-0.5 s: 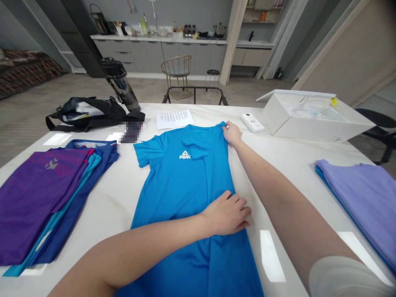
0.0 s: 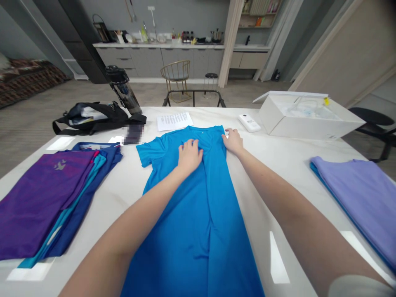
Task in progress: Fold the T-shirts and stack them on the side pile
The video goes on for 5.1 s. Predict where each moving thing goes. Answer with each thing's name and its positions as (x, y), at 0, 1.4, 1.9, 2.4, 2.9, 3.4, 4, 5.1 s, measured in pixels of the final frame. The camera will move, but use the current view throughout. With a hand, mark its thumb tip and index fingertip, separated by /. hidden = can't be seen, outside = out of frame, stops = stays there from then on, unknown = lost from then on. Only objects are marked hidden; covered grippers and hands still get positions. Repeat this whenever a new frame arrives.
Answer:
bright blue T-shirt with white logo: (193, 196) (193, 193) (191, 209) (191, 226) (186, 259) (186, 238) (189, 223) (190, 194)
right hand: (223, 134)/(225, 131) (216, 127)/(217, 126) (217, 161)/(218, 160) (229, 261)/(229, 254) outside outside (226, 229)/(223, 222) (167, 135)/(167, 133)

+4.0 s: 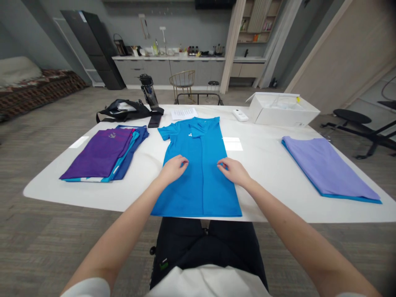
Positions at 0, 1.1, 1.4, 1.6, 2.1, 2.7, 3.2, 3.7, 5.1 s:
bright blue T-shirt with white logo: (197, 163) (195, 162) (194, 163) (193, 160) (200, 155) (203, 161) (206, 156) (207, 161) (208, 165)
left hand: (188, 164)/(189, 164) (165, 128)/(159, 128) (162, 130)/(159, 131) (159, 123)/(158, 125) (197, 106)/(195, 108) (188, 123)/(189, 124) (196, 113)/(192, 115) (200, 125)/(201, 123) (194, 158)/(193, 157)
right hand: (219, 166)/(217, 165) (179, 122)/(179, 122) (180, 121)/(180, 121) (181, 119)/(180, 119) (197, 110)/(196, 116) (206, 125)/(208, 126) (213, 116)/(215, 117) (212, 127)/(215, 122) (201, 152)/(197, 149)

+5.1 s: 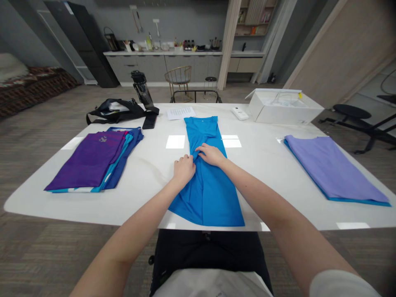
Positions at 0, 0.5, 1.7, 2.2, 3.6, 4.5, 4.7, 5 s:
left hand: (192, 162)/(192, 160) (184, 176)/(184, 174) (189, 219)/(196, 211) (194, 224)/(198, 218) (210, 162)/(206, 160) (206, 135)/(206, 134) (208, 133)/(208, 135) (210, 129)/(209, 131)
right hand: (200, 155)/(195, 152) (199, 164)/(197, 160) (219, 208)/(212, 203) (221, 226)/(218, 214) (209, 154)/(210, 154) (213, 126)/(217, 123) (212, 124)/(215, 122) (214, 117)/(215, 118)

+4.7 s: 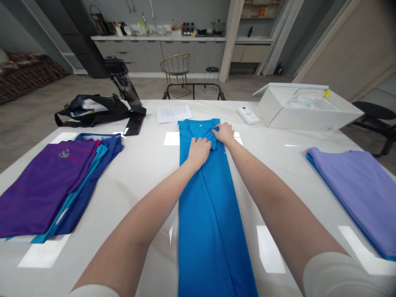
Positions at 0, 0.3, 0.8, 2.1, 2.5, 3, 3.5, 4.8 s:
bright blue T-shirt with white logo: (207, 190) (207, 186) (208, 189) (209, 203) (210, 213) (210, 208) (210, 206) (206, 174)
left hand: (207, 145)/(207, 147) (210, 141)/(208, 142) (211, 153)/(214, 144) (208, 257)/(214, 241) (177, 293)/(200, 283) outside/(192, 296) outside (188, 206)/(192, 202)
right hand: (213, 129)/(216, 127) (215, 121)/(216, 122) (214, 131)/(217, 126) (222, 247)/(215, 236) outside/(226, 283) outside/(245, 284) outside (231, 201)/(230, 197)

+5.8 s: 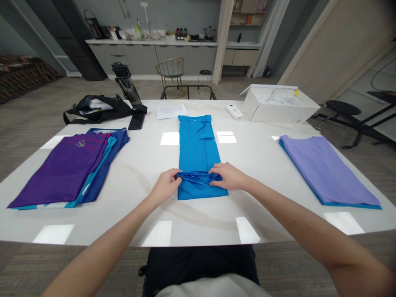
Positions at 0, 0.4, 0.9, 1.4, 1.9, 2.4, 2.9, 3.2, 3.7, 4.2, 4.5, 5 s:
bright blue T-shirt with white logo: (199, 157) (200, 155) (201, 150) (198, 139) (198, 138) (198, 138) (197, 135) (196, 135) (198, 136) (198, 147) (199, 168) (201, 174)
left hand: (180, 178)/(185, 173) (186, 172)/(185, 171) (188, 142)/(186, 143) (185, 114)/(186, 114) (190, 123)/(191, 120) (197, 129)/(196, 124) (197, 139)/(197, 133) (196, 148)/(197, 140) (184, 158)/(189, 153) (179, 172)/(183, 173) (177, 202)/(183, 200) (182, 176)/(181, 170)
right hand: (211, 182)/(209, 175) (216, 170)/(210, 170) (215, 143)/(209, 142) (208, 116)/(204, 117) (199, 119)/(199, 116) (199, 129)/(198, 124) (200, 140)/(199, 133) (202, 146)/(202, 137) (215, 156)/(210, 151) (219, 169)/(215, 169) (224, 197)/(220, 198) (222, 169)/(223, 166)

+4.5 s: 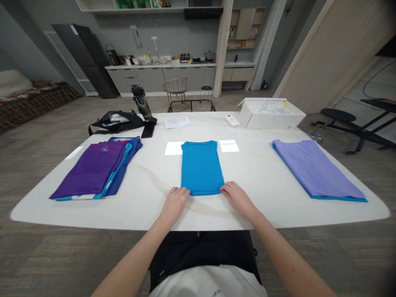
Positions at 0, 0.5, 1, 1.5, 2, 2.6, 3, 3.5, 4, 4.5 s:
bright blue T-shirt with white logo: (201, 167) (203, 172) (202, 174) (208, 172) (245, 176) (346, 171) (310, 168) (307, 168) (314, 167) (314, 167)
left hand: (183, 195)/(188, 194) (187, 173)/(186, 169) (190, 154)/(184, 152) (200, 149)/(199, 148) (253, 150)/(254, 149) (332, 140)/(328, 135) (285, 150)/(285, 145) (284, 145)/(277, 136) (265, 163)/(266, 162) (204, 171)/(209, 169)
right hand: (223, 191)/(220, 192) (221, 168)/(222, 166) (211, 153)/(216, 152) (226, 156)/(227, 151) (277, 168)/(276, 166) (381, 147)/(378, 141) (313, 144)/(312, 142) (311, 149)/(319, 143) (270, 158)/(269, 158) (206, 165)/(205, 165)

